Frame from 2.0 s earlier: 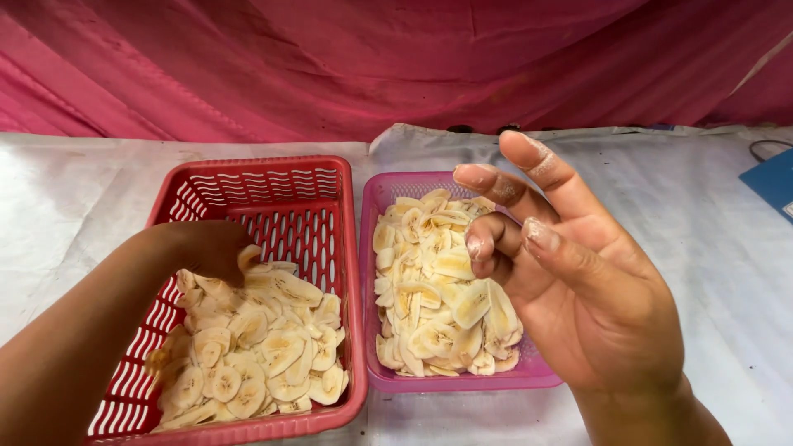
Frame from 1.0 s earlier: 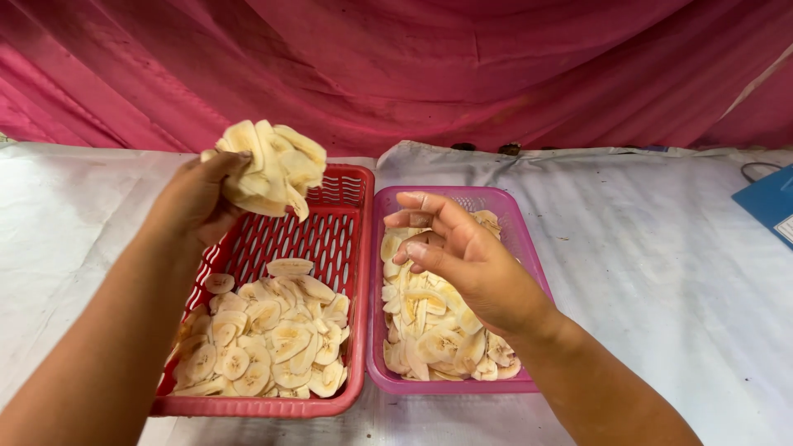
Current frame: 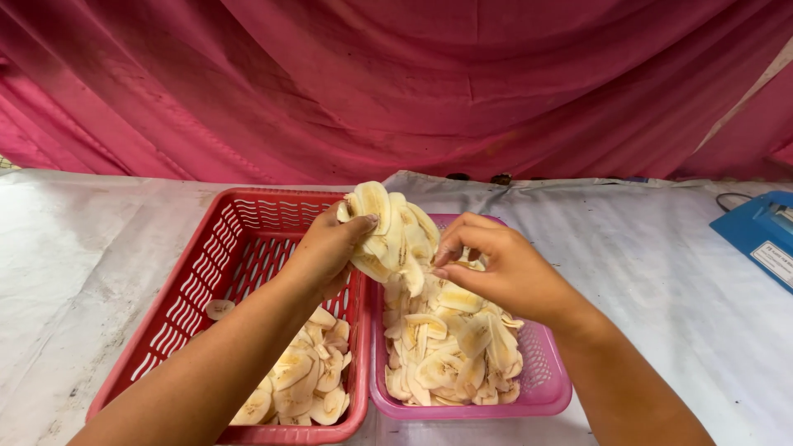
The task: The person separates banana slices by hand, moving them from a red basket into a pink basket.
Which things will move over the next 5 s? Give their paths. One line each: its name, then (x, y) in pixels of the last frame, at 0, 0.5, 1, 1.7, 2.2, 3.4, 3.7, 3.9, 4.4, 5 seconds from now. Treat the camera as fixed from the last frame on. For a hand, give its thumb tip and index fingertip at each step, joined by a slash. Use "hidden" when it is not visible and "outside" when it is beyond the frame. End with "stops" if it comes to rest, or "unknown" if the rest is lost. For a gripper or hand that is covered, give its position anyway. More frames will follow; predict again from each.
bunch of banana slices: (389, 233) (390, 242) (385, 239) (397, 255) (383, 242) (380, 240) (385, 243) (397, 251) (431, 282) (428, 293)
left hand: (371, 217)/(377, 207) (376, 227)/(386, 219) (377, 229)/(379, 215) (400, 247)/(404, 230) (378, 233)/(382, 216) (374, 231)/(379, 215) (378, 239)/(384, 219) (387, 253)/(392, 224) (428, 283)/(437, 250) (433, 304)/(447, 276)
right hand: (439, 273)/(442, 265) (426, 277)/(424, 256) (468, 298)/(463, 293) (428, 283)/(432, 265) (467, 297)/(463, 289) (451, 308)/(454, 298) (468, 297)/(471, 288) (448, 274)/(441, 255) (439, 255)/(438, 243) (428, 287)/(418, 271)

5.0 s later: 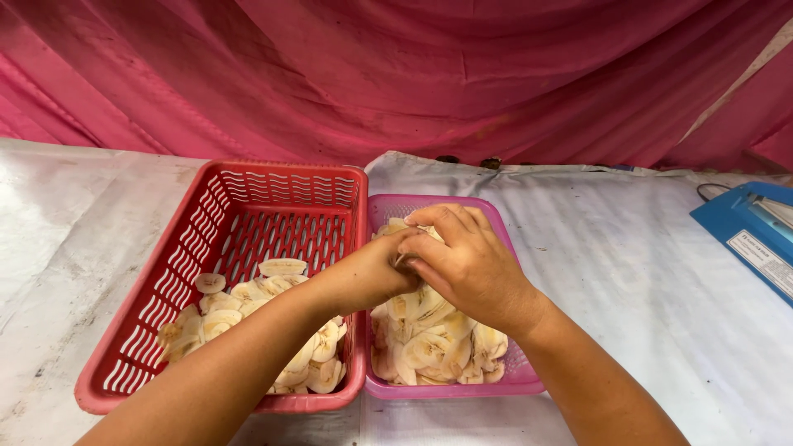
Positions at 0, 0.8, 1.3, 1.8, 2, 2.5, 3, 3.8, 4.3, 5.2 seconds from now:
bunch of banana slices: (415, 273) (393, 233) (407, 250) (405, 266) (416, 256) (326, 165) (336, 182) (325, 268) (337, 281) (335, 283)
long banana slice: hidden hidden hidden (412, 228) (428, 211) (443, 316) (421, 349) stops
left hand: (420, 283)/(435, 256) (379, 230)/(384, 197) (399, 257)/(409, 214) (404, 266)/(415, 221) (400, 267)/(417, 221) (315, 169)/(302, 144) (311, 188)/(309, 149) (317, 275)/(319, 241) (327, 286)/(333, 253) (325, 293)/(331, 255)
right hand: (416, 264)/(406, 248) (469, 234)/(463, 231) (431, 243)/(425, 209) (424, 258)/(418, 246) (454, 214)/(446, 208) (459, 294)/(456, 300) (422, 222)/(413, 178) (363, 223)/(346, 214) (377, 244)/(363, 238) (478, 312)/(466, 304)

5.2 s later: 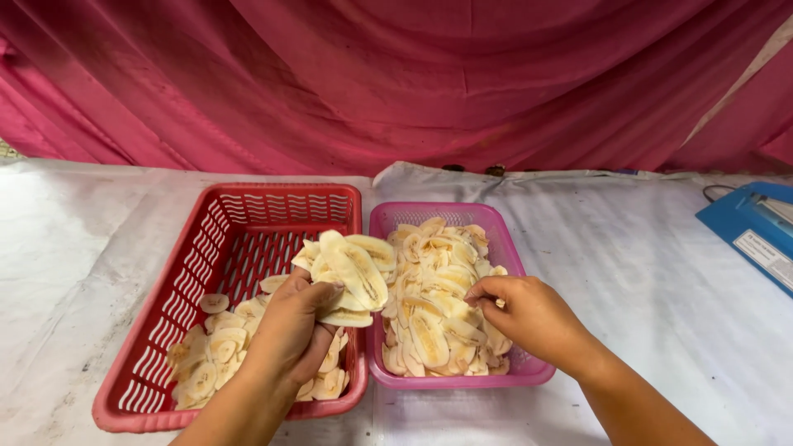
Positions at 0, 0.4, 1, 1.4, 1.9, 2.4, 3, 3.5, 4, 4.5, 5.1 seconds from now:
bunch of banana slices: (348, 275) (354, 281) (353, 285) (348, 254) (370, 268) (375, 272) (375, 266) (375, 269) (366, 262) (381, 288) (384, 293)
long banana slice: hidden hidden (371, 294) (448, 287) hidden hidden hidden hidden hidden hidden hidden
long banana slice: hidden hidden hidden hidden hidden hidden hidden (398, 256) (456, 298) hidden hidden
left hand: (339, 283)/(344, 251) (355, 285)/(358, 257) (348, 280)/(357, 265) (340, 255)/(349, 231) (364, 273)/(371, 243) (368, 276)/(375, 247) (367, 276)/(373, 240) (366, 277)/(373, 242) (357, 280)/(368, 232) (368, 298)/(385, 247) (370, 301)/(387, 250)
right hand: (478, 303)/(468, 296) (383, 285)/(380, 260) (389, 304)/(387, 297) (455, 260)/(450, 254) (380, 250)/(377, 231) (402, 245)/(395, 240) (437, 259)/(433, 247) (424, 260)/(422, 252) (475, 283)/(471, 279) (389, 256)/(367, 242) (392, 261)/(374, 247)

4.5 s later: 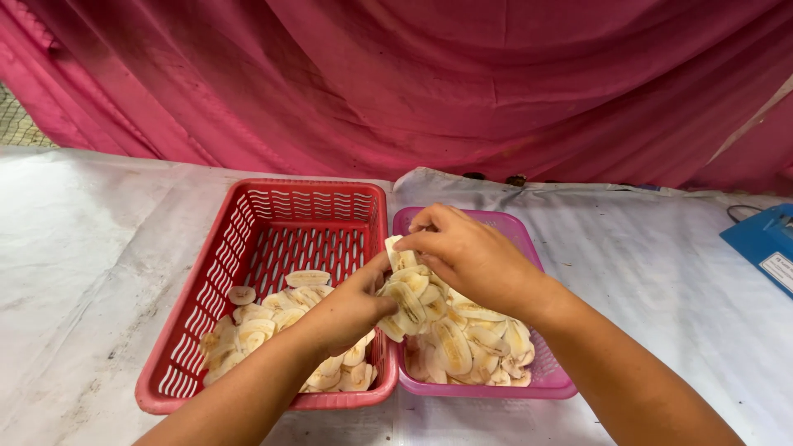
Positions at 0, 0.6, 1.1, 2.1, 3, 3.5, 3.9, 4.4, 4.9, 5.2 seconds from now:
bunch of banana slices: (410, 295) (413, 300) (417, 305) (422, 307) (403, 272) (393, 261) (384, 256) stops
long banana slice: hidden hidden hidden (419, 266) (529, 292) hidden hidden hidden hidden hidden
left hand: (398, 304)/(415, 254) (400, 307)/(416, 257) (402, 311)/(418, 258) (409, 313)/(430, 271) (391, 289)/(401, 234) (381, 281)/(385, 221) (370, 273)/(371, 216) (375, 275)/(373, 212) (377, 277)/(370, 209) (378, 276)/(378, 203)
right hand: (424, 263)/(403, 248) (428, 268)/(410, 254) (432, 271)/(420, 261) (419, 258)/(418, 254) (524, 271)/(513, 265) (454, 261)/(445, 252) (520, 260)/(514, 255) (396, 267)/(403, 253) stops

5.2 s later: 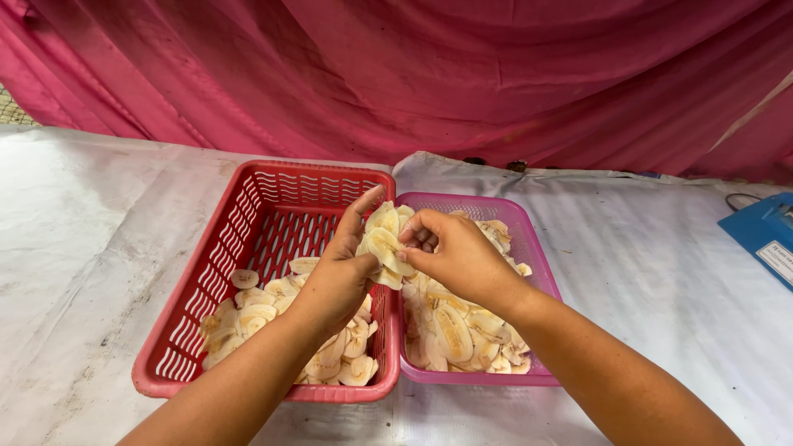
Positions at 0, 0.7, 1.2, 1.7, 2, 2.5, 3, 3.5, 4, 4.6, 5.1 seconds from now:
bunch of banana slices: (387, 244) (393, 246) (385, 251) (389, 260) (391, 262) (388, 244) (393, 251) (387, 259) (389, 244) (384, 250) (381, 251)
long banana slice: hidden hidden hidden hidden (391, 257) (447, 282) hidden hidden hidden hidden hidden
long banana slice: hidden hidden hidden hidden hidden hidden hidden (388, 256) (448, 227) hidden hidden
left hand: (379, 265)/(379, 189) (372, 261)/(382, 199) (364, 243)/(386, 203) (368, 249)/(388, 205) (376, 251)/(389, 208) (370, 267)/(373, 198) (374, 261)/(382, 202) (370, 254)/(382, 207) (368, 251)/(370, 198) (369, 258)/(373, 203) (383, 255)/(372, 202)
right hand: (401, 256)/(405, 247) (468, 308)/(456, 301) (404, 271)/(389, 255) (402, 268)/(395, 258) (409, 249)/(403, 246) (461, 271)/(456, 278) (425, 274)/(415, 259) (402, 262)/(401, 253) (469, 214)/(460, 217) (401, 261)/(398, 246) (408, 260)/(394, 234)

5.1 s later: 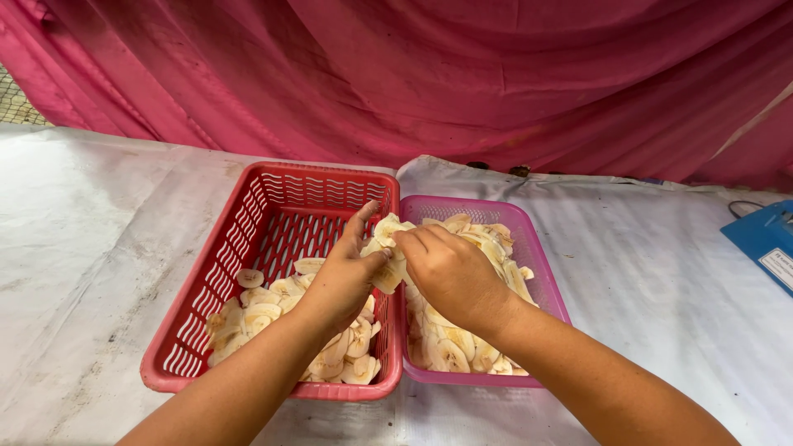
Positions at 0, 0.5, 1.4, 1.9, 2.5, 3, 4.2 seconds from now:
bunch of banana slices: (387, 251) (393, 248) (396, 249) (398, 251) (395, 250) (386, 249) (403, 282)
left hand: (389, 255)/(378, 203) (386, 253)/(378, 202) (392, 258)/(385, 201) (389, 257)/(382, 204) (389, 255)/(381, 203) (379, 249)/(368, 204) (397, 273)/(394, 218)
right hand: (414, 260)/(400, 234) (421, 244)/(421, 229) (416, 250)/(427, 237) (419, 237)/(421, 236) (423, 225)/(423, 219) (427, 230)/(427, 208) (409, 254)/(393, 242)

